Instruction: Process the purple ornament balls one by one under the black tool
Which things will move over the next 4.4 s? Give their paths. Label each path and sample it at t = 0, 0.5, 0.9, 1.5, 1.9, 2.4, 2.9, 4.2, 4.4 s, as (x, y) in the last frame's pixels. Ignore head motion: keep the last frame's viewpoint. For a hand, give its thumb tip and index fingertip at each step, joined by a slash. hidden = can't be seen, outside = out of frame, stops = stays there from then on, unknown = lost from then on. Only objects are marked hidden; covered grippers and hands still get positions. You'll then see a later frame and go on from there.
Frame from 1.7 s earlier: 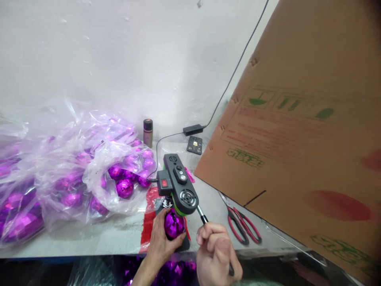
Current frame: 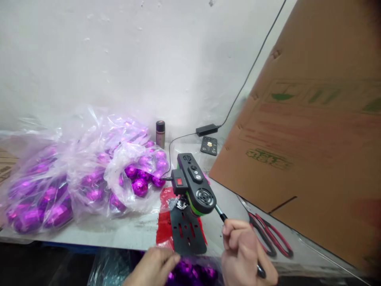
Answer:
purple faceted ornament ball: (140, 188) (144, 188) (151, 187) (171, 218) (185, 228) (187, 225) stops
drill press lever with black grip: (239, 241) (239, 240) (240, 239) (243, 235) (243, 237) (243, 235) (237, 242) (234, 243) (234, 244)
right hand: (245, 229)/(230, 254) (245, 230)/(230, 253) (246, 227)/(230, 251) (245, 219)/(234, 249) (243, 223)/(233, 251) (244, 221)/(232, 250) (245, 238)/(227, 257) stops

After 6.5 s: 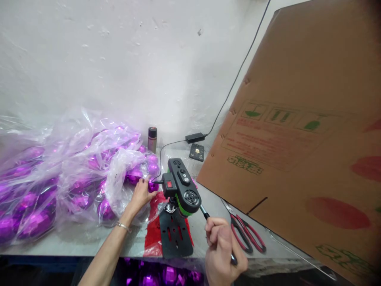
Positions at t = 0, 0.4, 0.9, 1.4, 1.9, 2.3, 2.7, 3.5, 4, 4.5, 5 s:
purple faceted ornament ball: (152, 186) (154, 217) (173, 230) (173, 231) (165, 220) (170, 224) (175, 227) stops
drill press lever with black grip: (218, 234) (221, 227) (222, 228) (222, 231) (222, 227) (223, 228) (222, 229) (222, 232) (218, 237) stops
left hand: (156, 190)/(152, 177) (150, 214)/(148, 208) (174, 241)/(165, 216) (175, 243)/(167, 217) (160, 216)/(160, 215) unknown
right hand: (222, 227)/(210, 246) (226, 210)/(216, 239) (224, 215)/(214, 243) (224, 219)/(215, 245) (226, 214)/(216, 243) (226, 215)/(217, 242) (225, 216)/(216, 245) (225, 224)/(214, 248) (225, 233)/(209, 251) stops

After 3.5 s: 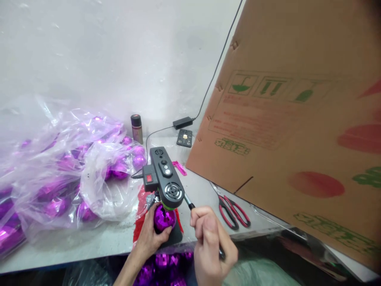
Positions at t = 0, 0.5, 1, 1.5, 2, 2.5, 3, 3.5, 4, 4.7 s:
purple faceted ornament ball: (165, 218) (165, 219) (165, 219) (165, 219) (166, 218) (167, 218) (166, 217) outside hidden hidden
purple faceted ornament ball: (120, 169) (120, 169) (120, 169) (120, 169) (120, 169) (120, 169) (120, 169) (120, 169) (118, 173) (127, 185)
drill press lever with black grip: (204, 226) (201, 230) (201, 231) (200, 231) (200, 232) (196, 235) (204, 221) (202, 229) stops
left hand: (168, 225)/(160, 204) (168, 226)/(160, 204) (169, 226)/(160, 204) (168, 226)/(160, 204) (169, 226)/(160, 204) (170, 225)/(161, 203) (170, 226)/(162, 203) outside/(159, 269) (123, 185)/(123, 176) (125, 176)/(127, 175)
right hand: (207, 218)/(195, 244) (208, 225)/(192, 245) (207, 226)/(191, 245) (207, 227)/(191, 246) (208, 228)/(189, 246) (206, 231)/(189, 249) (207, 210)/(196, 235) (207, 218)/(193, 239) (204, 216)/(195, 242) (205, 218)/(195, 243)

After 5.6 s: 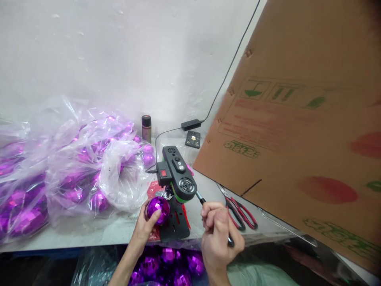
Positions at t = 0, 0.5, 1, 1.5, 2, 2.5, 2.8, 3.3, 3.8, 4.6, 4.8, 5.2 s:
purple faceted ornament ball: (157, 202) (171, 217) (172, 218) (162, 206) (169, 208) (176, 213) stops
drill press lever with black grip: (214, 219) (216, 218) (218, 213) (219, 213) (218, 213) (219, 214) (219, 214) (218, 214) (219, 212) (219, 213) (218, 215) (214, 222)
right hand: (218, 209)/(204, 228) (220, 208)/(205, 228) (221, 199)/(209, 225) (223, 200)/(211, 227) (222, 200)/(212, 228) (222, 201)/(211, 227) (222, 202)/(212, 229) (221, 202)/(210, 227) (222, 197)/(209, 225) (222, 200)/(209, 227) (222, 203)/(207, 228) (218, 217)/(204, 235)

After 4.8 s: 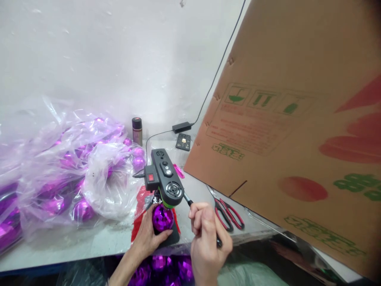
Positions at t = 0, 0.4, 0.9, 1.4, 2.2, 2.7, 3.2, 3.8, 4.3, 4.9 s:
purple faceted ornament ball: (139, 162) (139, 162) (139, 162) (139, 162) (139, 162) (139, 162) (139, 162) (139, 162) (137, 172) (134, 184)
drill press lever with black grip: (202, 221) (199, 227) (199, 227) (199, 227) (198, 228) (199, 228) (191, 233) (201, 223) stops
right hand: (206, 208)/(192, 234) (203, 222)/(190, 241) (204, 223)/(189, 241) (204, 223)/(189, 241) (204, 223)/(190, 241) (205, 223)/(191, 242) (201, 231)/(187, 246) (207, 211)/(194, 234) unknown

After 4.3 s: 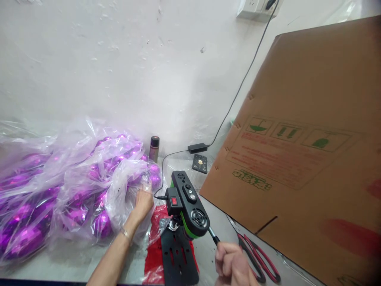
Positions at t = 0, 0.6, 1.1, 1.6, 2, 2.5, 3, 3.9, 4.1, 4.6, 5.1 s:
purple faceted ornament ball: (153, 190) (150, 203) (161, 243) (174, 253) (176, 254) (179, 249) stops
drill press lever with black grip: (233, 262) (232, 260) (234, 258) (234, 258) (233, 258) (233, 260) (229, 267) stops

